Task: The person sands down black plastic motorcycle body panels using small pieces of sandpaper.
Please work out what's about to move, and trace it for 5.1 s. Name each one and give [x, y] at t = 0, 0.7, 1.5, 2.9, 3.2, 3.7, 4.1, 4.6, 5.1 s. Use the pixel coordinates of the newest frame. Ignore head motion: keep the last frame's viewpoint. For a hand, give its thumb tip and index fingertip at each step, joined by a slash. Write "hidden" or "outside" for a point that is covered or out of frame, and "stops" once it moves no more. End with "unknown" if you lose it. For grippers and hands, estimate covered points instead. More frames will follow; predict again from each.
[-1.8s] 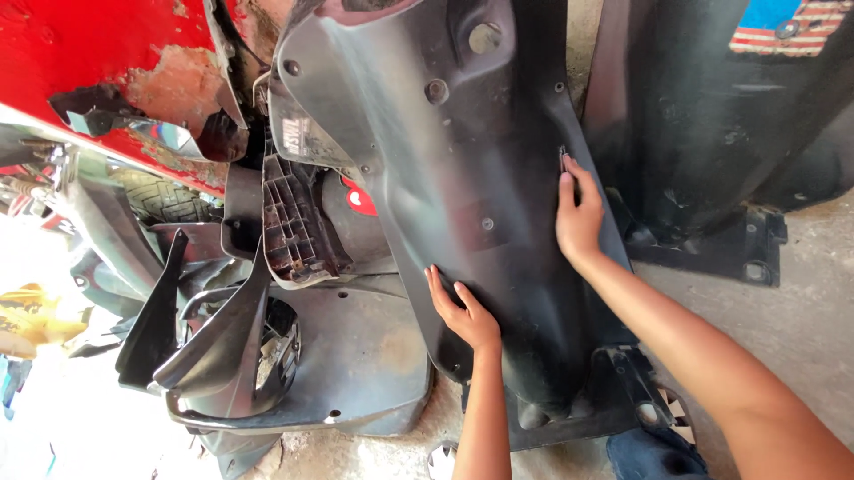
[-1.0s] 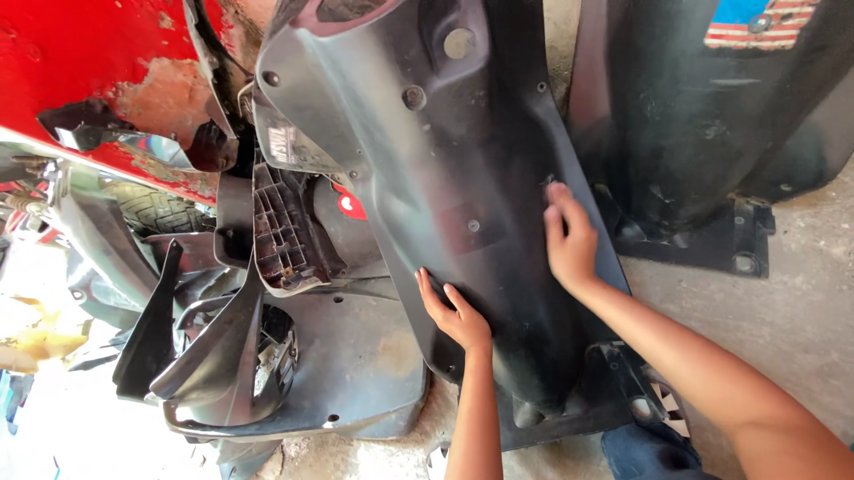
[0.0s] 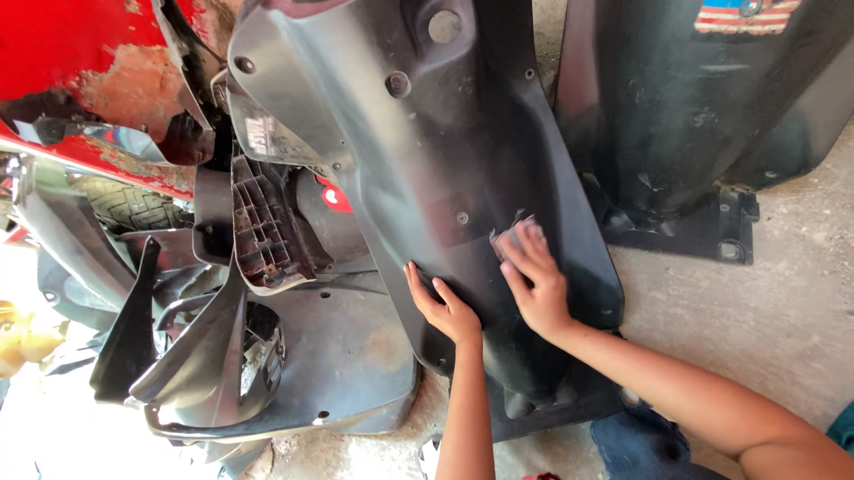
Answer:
small piece of sandpaper: [514, 236] [542, 237] [537, 254] [550, 288] [551, 277] [546, 250] [551, 246] [568, 232] [574, 227]
right hand: [514, 258]/[514, 232] [531, 259]/[539, 233] [527, 276]/[535, 248] [541, 307]/[550, 279] [536, 299]/[543, 272] [544, 269]/[547, 237] [549, 267]/[559, 221] [561, 267]/[566, 227] [567, 254]/[560, 224]

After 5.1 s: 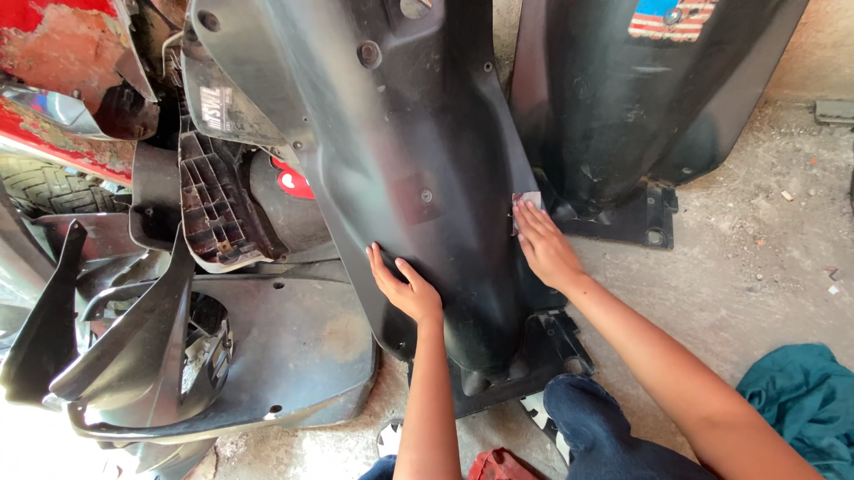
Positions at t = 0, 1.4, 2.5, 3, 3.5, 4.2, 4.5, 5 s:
small piece of sandpaper: [527, 209] [519, 125] [524, 131] [509, 92] [527, 134] [532, 173] [549, 235] [542, 246]
right hand: [521, 235]/[515, 207] [524, 154]/[514, 118] [524, 147]/[511, 123] [514, 116]/[497, 90] [521, 159]/[518, 128] [527, 197]/[521, 170] [547, 257]/[538, 230] [551, 270]/[533, 244]

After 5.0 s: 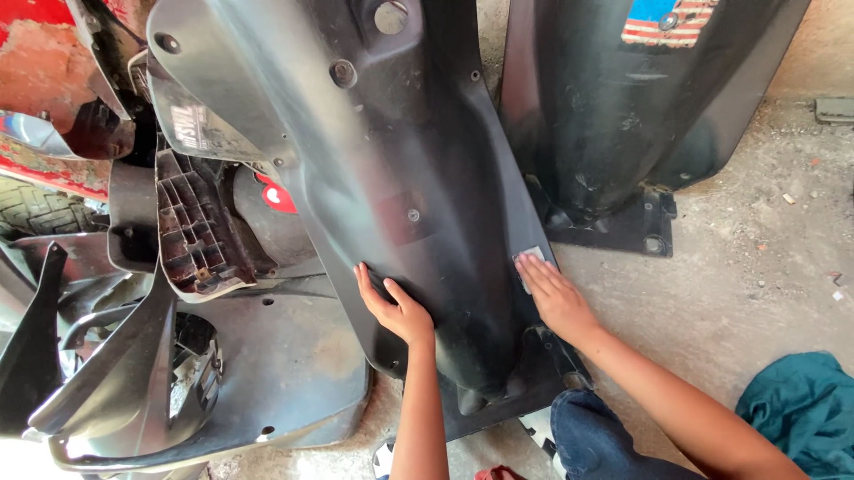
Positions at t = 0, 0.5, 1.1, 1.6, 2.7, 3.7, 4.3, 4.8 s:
small piece of sandpaper: [530, 263] [548, 268] [529, 288] [528, 294] [538, 302] [537, 310] [533, 322] [531, 331]
right hand: [540, 287]/[521, 261] [549, 292]/[537, 265] [550, 302]/[523, 292] [552, 306]/[524, 296] [564, 311]/[534, 303] [565, 313]/[531, 312] [555, 339]/[529, 330] [532, 345]/[538, 352]

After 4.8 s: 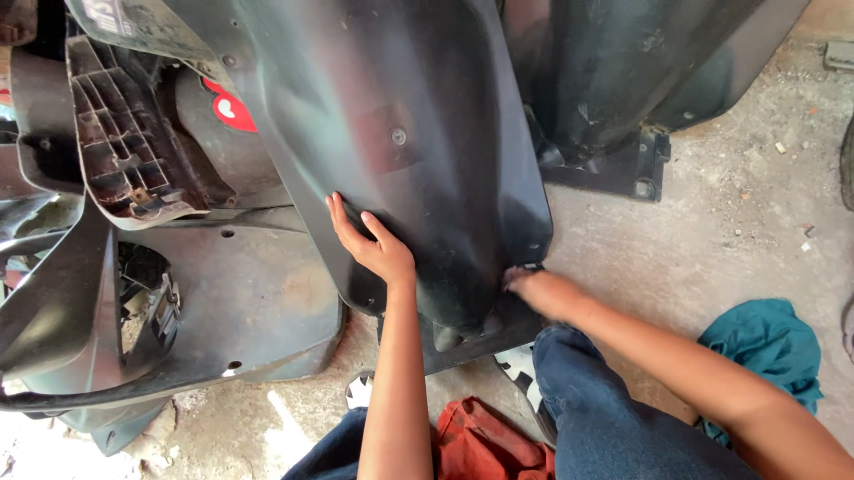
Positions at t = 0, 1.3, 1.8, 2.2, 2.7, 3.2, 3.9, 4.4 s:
small piece of sandpaper: [515, 276] [514, 292] [523, 275] [530, 273] [540, 289] [530, 313] [510, 310] [507, 306]
left hand: [363, 213]/[333, 196] [443, 226]/[422, 194] [445, 247]/[422, 219] stops
right hand: [515, 290]/[520, 297] [519, 307]/[513, 306] [533, 295]/[527, 286] [538, 290]/[530, 271] [560, 306]/[543, 298] [535, 329]/[523, 322] [526, 327]/[503, 316] [518, 342]/[498, 308]

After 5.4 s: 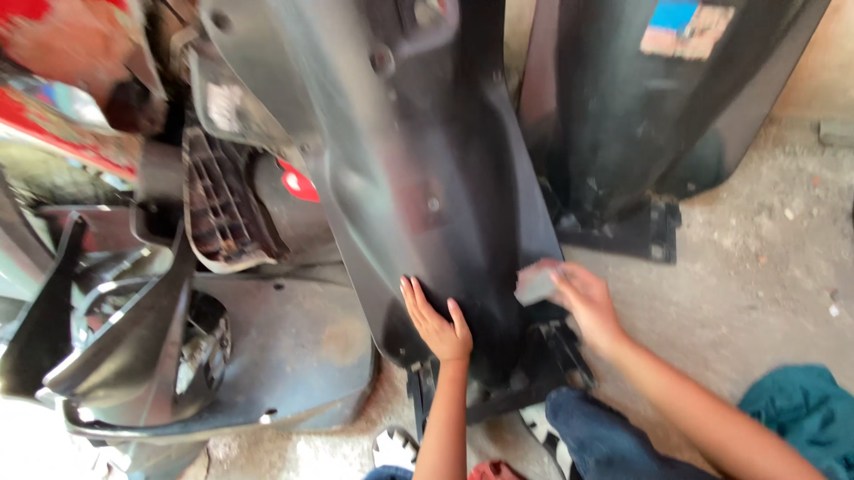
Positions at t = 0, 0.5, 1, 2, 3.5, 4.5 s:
black plastic motorcycle leg-shield panel: [428, 184] [413, 285] [388, 295] [466, 436] [390, 308] [464, 254]
small piece of sandpaper: [536, 283] [644, 387] [652, 374] [834, 18] [581, 130] [718, 19]
left hand: [451, 299]/[412, 281] [400, 272]/[362, 261] [345, 136]/[292, 99] [313, 382]/[159, 403] [132, 436]/outside [201, 191]/[244, 197]
right hand: [559, 277]/[551, 269] [650, 370]/[634, 362] unknown

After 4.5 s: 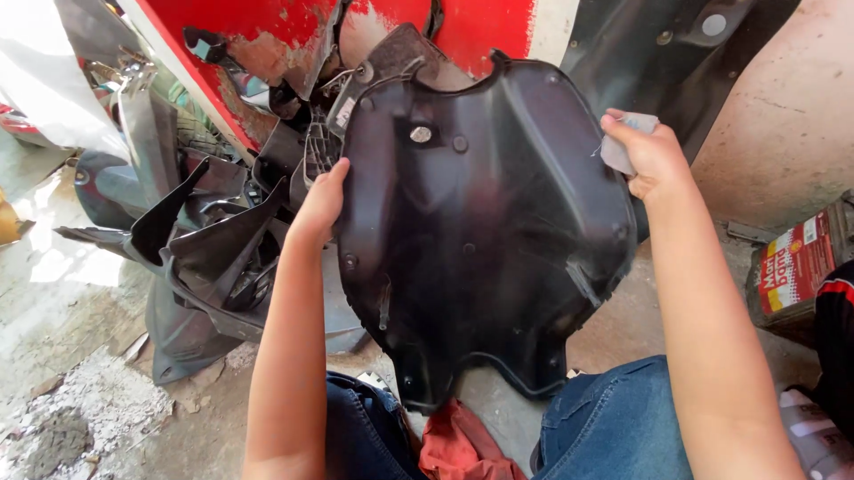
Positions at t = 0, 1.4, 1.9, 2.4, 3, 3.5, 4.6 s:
black plastic motorcycle leg-shield panel: [474, 240] [451, 234] [453, 244] [453, 244] [465, 246] [483, 250] [490, 178]
small piece of sandpaper: [624, 140] [559, 174] [468, 173] [445, 172] [457, 155] [444, 179] [408, 163]
left hand: [340, 159]/[351, 175] [354, 189]/[338, 179] [463, 200]/[448, 171] [432, 183]/[433, 169] [408, 182]/[406, 160] [379, 199]/[366, 175] [346, 218]/[341, 208]
right hand: [607, 118]/[609, 112] [552, 162]/[558, 148] [494, 150]/[464, 130] [456, 172]/[455, 158] [463, 159]/[470, 153] [448, 181]/[448, 169] [405, 183]/[407, 162]

